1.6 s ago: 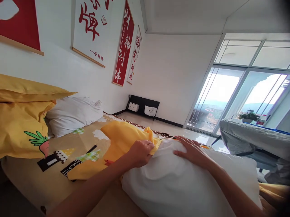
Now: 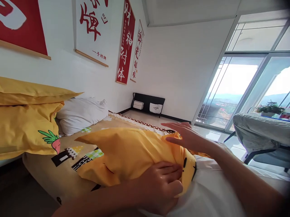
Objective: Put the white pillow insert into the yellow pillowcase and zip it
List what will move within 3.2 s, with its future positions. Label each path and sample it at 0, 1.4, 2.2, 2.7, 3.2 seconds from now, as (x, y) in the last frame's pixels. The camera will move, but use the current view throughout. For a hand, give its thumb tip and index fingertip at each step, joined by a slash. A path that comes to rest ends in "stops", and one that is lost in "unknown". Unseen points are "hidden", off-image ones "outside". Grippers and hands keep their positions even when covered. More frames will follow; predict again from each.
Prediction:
white pillow insert: (213, 190) (218, 213) (223, 214) (205, 186) (205, 190)
yellow carrot-print pillowcase: (136, 154) (155, 146) (149, 145) (154, 140) (156, 141)
left hand: (177, 197)/(175, 191) (123, 110)/(123, 111) (130, 112)/(129, 114) (125, 132)/(128, 118) (130, 115)/(127, 122)

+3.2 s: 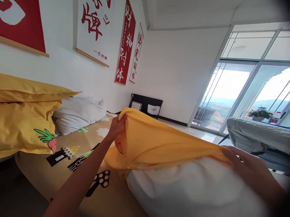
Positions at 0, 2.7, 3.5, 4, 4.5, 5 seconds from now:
white pillow insert: (199, 187) (210, 191) (210, 191) (210, 191) (210, 191) (193, 190)
yellow carrot-print pillowcase: (154, 142) (141, 163) (150, 171) (138, 168) (135, 163) (133, 165)
left hand: (129, 115)/(126, 122) (156, 149)/(151, 154) (152, 144)/(150, 137) (141, 140)/(135, 147) (132, 146)/(132, 148) (128, 130)/(125, 134)
right hand: (217, 151)/(216, 153) (163, 161)/(157, 152) (164, 147)/(166, 153) (150, 131)/(150, 134) (161, 140)/(157, 142) (160, 165)/(164, 156)

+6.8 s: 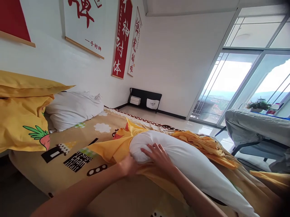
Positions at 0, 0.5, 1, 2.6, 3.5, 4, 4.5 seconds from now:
white pillow insert: (190, 166) (182, 164) (178, 167) hidden (197, 177) (229, 151) (204, 198)
yellow carrot-print pillowcase: hidden (116, 148) (119, 152) (122, 161) (144, 144) (161, 139) (129, 194)
right hand: (151, 153)/(142, 149) (143, 166)/(136, 166) (136, 157)/(132, 154) unknown

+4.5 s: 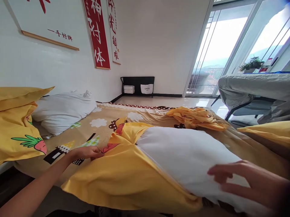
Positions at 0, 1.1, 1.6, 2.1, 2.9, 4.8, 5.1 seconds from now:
white pillow insert: (190, 160) (187, 160) (188, 157) (190, 156) (196, 155) (200, 149) (203, 154)
yellow carrot-print pillowcase: (127, 172) (120, 174) (120, 169) (122, 167) (138, 110) (134, 117) (132, 118)
left hand: (105, 156)/(99, 163) (112, 149)/(106, 152) (115, 130)/(114, 135) (112, 136)/(113, 144) (117, 117)/(118, 109) (156, 127)/(160, 121) (152, 125)/(155, 124)
right hand: (217, 179)/(209, 168) (183, 159)/(184, 152) (149, 137)/(147, 133) unknown

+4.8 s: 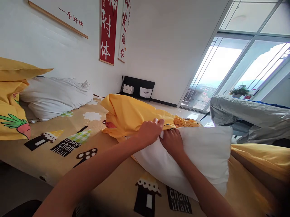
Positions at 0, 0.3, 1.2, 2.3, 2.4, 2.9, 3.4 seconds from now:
white pillow insert: (190, 157) (195, 161) hidden (183, 166) (183, 166) (183, 169) (187, 178)
yellow carrot-print pillowcase: (134, 116) (131, 117) (139, 121) (142, 125) (142, 125) (141, 126) (144, 132)
left hand: (153, 129)/(158, 124) (150, 127)/(152, 126) (179, 139)/(178, 136) (113, 112)/(102, 101) (112, 112)/(102, 102) (97, 99)/(101, 105) (111, 108)/(112, 104)
right hand: (161, 133)/(163, 132) (171, 148)/(173, 133) unknown

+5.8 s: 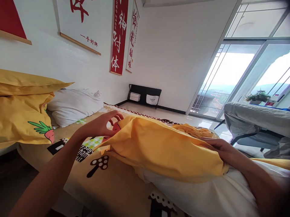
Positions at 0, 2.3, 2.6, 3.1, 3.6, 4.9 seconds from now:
white pillow insert: (204, 193) (202, 197) (200, 181) (193, 181) stops
yellow carrot-print pillowcase: (161, 148) (166, 158) (162, 149) (154, 150) (152, 143) (155, 134)
left hand: (122, 130)/(123, 121) (133, 120)/(126, 123) (147, 139)/(140, 139) unknown
right hand: (199, 148)/(196, 150) (209, 149)/(204, 147) (200, 135)/(197, 135) (152, 129)/(155, 133) (164, 123)/(171, 130) (174, 120)/(178, 127)

